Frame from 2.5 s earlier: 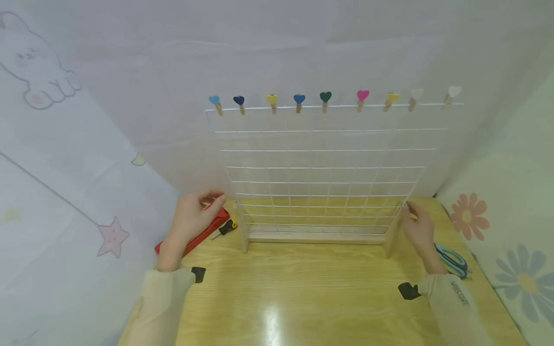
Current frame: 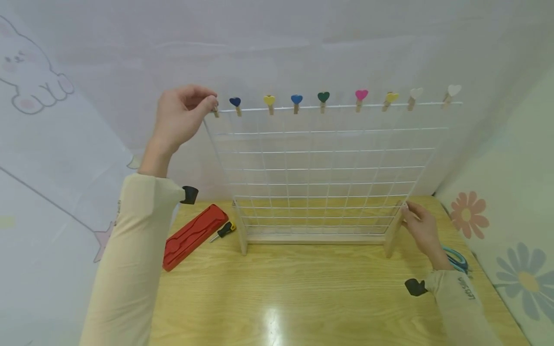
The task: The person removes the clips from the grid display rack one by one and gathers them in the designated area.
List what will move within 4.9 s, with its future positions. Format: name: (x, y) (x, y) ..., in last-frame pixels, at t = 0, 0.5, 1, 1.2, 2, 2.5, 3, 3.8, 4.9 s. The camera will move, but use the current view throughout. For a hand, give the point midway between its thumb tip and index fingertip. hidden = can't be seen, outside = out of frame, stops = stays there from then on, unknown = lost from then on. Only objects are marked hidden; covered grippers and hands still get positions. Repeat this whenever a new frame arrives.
light blue heart clip: (214, 108) (214, 107) (202, 93) (197, 98) (209, 192) (226, 229) (233, 256) (240, 260) (242, 259)
left hand: (209, 99) (209, 98) (195, 83) (190, 88) (203, 183) (220, 223) (228, 249) (233, 257) (235, 256)

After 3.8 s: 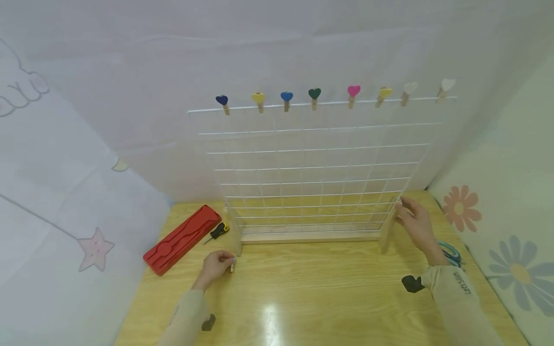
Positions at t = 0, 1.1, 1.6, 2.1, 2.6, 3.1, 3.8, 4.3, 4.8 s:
left hand: (226, 259) (228, 258) (219, 242) (208, 209) (207, 173) (207, 120) (217, 96) (222, 95) (222, 96)

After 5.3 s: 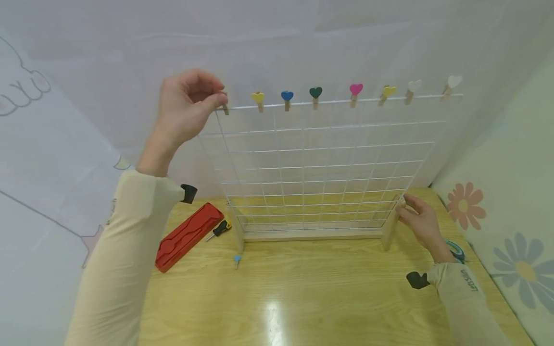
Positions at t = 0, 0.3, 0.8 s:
navy blue heart clip: (224, 105) (224, 104) (215, 88)
left hand: (217, 94) (208, 92) (194, 81)

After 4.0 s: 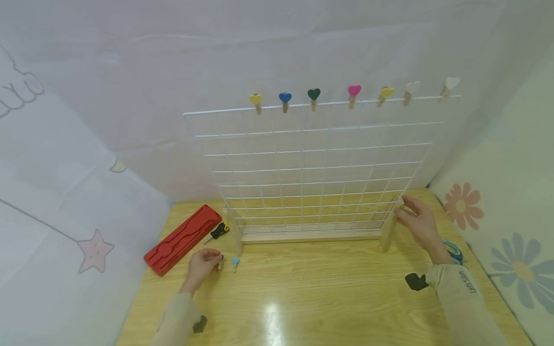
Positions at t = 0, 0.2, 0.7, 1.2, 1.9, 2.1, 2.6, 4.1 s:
left hand: (213, 255) (216, 257) (219, 259) (219, 259) (205, 250) (204, 247) (206, 226) (229, 96)

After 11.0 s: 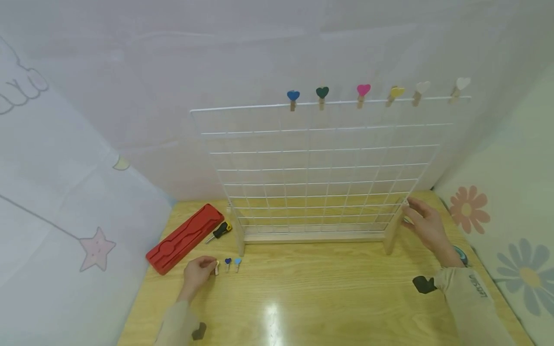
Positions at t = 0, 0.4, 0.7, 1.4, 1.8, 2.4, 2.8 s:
left hand: (209, 262) (209, 261) (209, 261) (205, 260) (202, 246) (222, 207) (236, 178)

